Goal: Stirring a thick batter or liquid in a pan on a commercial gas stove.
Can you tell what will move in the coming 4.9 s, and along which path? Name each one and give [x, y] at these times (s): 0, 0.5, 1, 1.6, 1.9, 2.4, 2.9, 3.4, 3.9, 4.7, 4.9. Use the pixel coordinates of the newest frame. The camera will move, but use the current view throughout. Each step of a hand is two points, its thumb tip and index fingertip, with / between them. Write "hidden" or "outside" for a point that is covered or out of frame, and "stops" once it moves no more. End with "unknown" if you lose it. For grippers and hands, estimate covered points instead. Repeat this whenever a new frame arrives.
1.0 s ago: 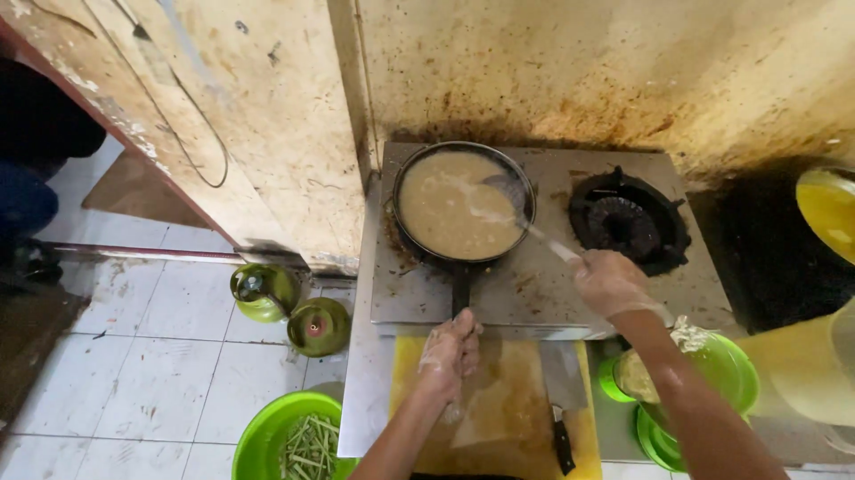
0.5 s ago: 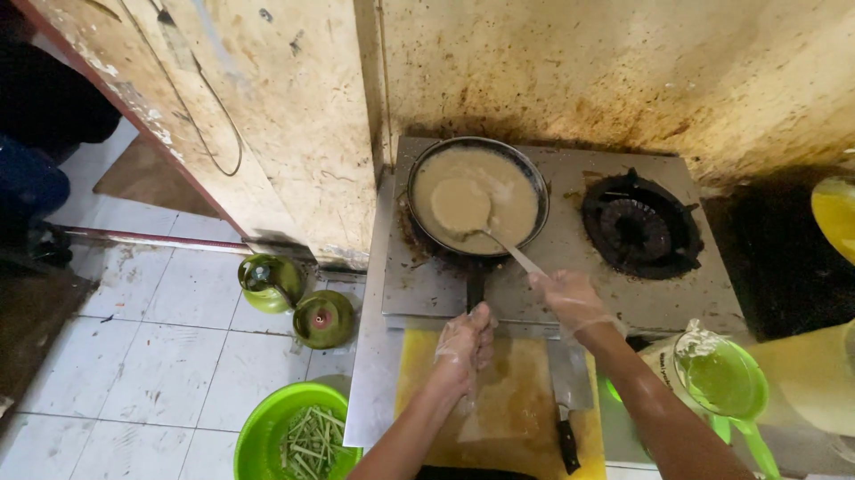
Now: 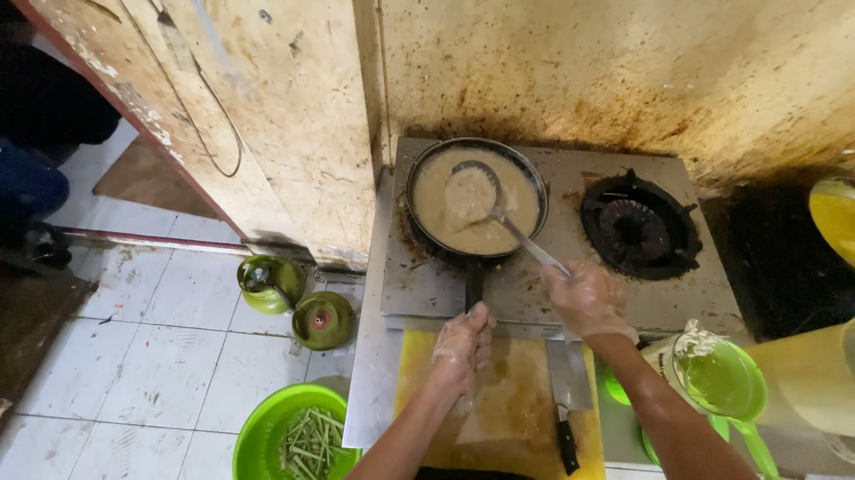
metal slotted skimmer spoon: [500, 216] [535, 189] [511, 220] [492, 221] [500, 214] [540, 194] [509, 239] [484, 237] [527, 211] [478, 239] [488, 234]
right hand: [549, 272]/[557, 284] [580, 234]/[590, 242] [552, 268]/[561, 279] [532, 283]/[543, 288] [548, 269]/[562, 278] [583, 241]/[589, 250] [544, 283]/[547, 297] [519, 304]/[523, 307] [571, 284]/[579, 288] [511, 288]/[516, 298] [521, 293]/[525, 299]

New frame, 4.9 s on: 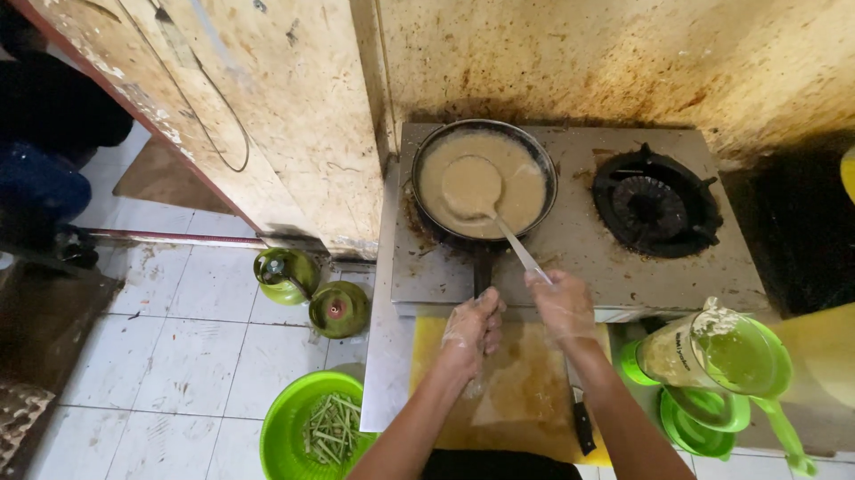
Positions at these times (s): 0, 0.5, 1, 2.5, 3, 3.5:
metal slotted skimmer spoon: [496, 217] [512, 195] [551, 187] [482, 224] [516, 206] [547, 199]
right hand: [531, 277]/[537, 283] [569, 271]/[576, 277] [599, 244]/[607, 249] [514, 293]/[518, 300] [585, 309]/[577, 293] [582, 259]/[587, 266]

